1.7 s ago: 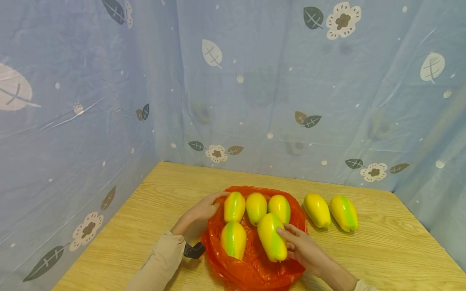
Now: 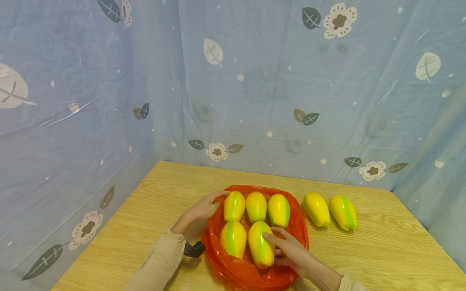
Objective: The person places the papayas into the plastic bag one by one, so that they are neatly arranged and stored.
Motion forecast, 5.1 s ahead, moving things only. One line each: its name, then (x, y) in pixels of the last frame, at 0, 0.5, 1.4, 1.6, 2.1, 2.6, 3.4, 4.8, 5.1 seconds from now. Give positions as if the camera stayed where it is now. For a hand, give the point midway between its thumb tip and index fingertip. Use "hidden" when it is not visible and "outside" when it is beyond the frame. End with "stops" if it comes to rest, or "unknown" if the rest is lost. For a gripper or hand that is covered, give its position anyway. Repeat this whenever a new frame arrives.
right hand: (270, 233) (267, 233) (267, 237) (268, 236) (269, 237) (267, 236) (276, 230) (322, 202) (330, 200)

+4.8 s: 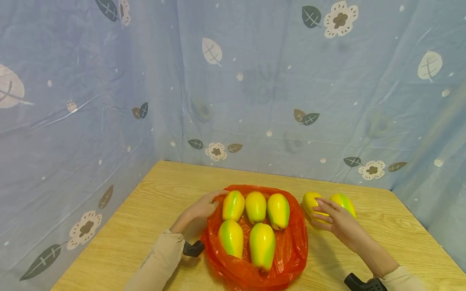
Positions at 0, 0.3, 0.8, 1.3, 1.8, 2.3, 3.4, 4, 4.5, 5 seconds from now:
right hand: (321, 202) (329, 200) (341, 201) (351, 201) (358, 201) (367, 202) (374, 206) (368, 208) (359, 207) (353, 207)

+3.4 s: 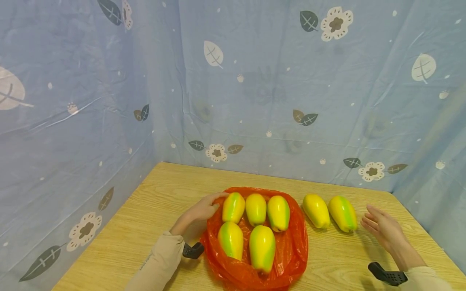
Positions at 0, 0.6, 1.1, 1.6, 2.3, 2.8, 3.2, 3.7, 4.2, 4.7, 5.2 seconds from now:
yellow-green papaya: (342, 213) (342, 213) (342, 213) (341, 213) (344, 212) (344, 207) (337, 207) (325, 211) (317, 215) (310, 219) (304, 223)
right hand: (374, 207) (368, 209) (359, 207) (353, 208) (358, 207) (354, 204) (348, 203) (337, 205) (326, 208) (320, 213) (316, 215)

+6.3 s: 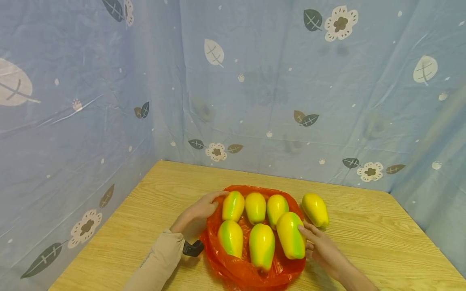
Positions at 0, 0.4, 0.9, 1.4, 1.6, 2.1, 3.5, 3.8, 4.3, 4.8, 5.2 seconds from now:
yellow-green papaya: (291, 235) (289, 239) (287, 240) (285, 244) (285, 245) (285, 249) stops
right hand: (303, 226) (300, 229) (299, 232) (297, 235) (296, 234) (297, 238) (300, 231) (307, 226) (322, 216) (337, 211) (345, 210)

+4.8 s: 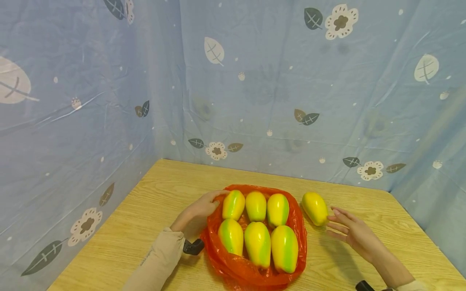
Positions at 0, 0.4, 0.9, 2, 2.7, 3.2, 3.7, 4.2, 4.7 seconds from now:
right hand: (336, 210) (344, 209) (347, 211) (342, 207) (335, 203) (329, 201) (325, 202) (327, 201) (327, 197)

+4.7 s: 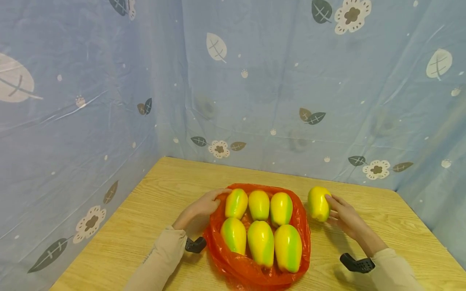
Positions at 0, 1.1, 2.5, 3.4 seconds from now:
yellow-green papaya: (319, 204) (298, 203) (276, 209) (274, 210)
right hand: (331, 197) (310, 195) (286, 198) (286, 200)

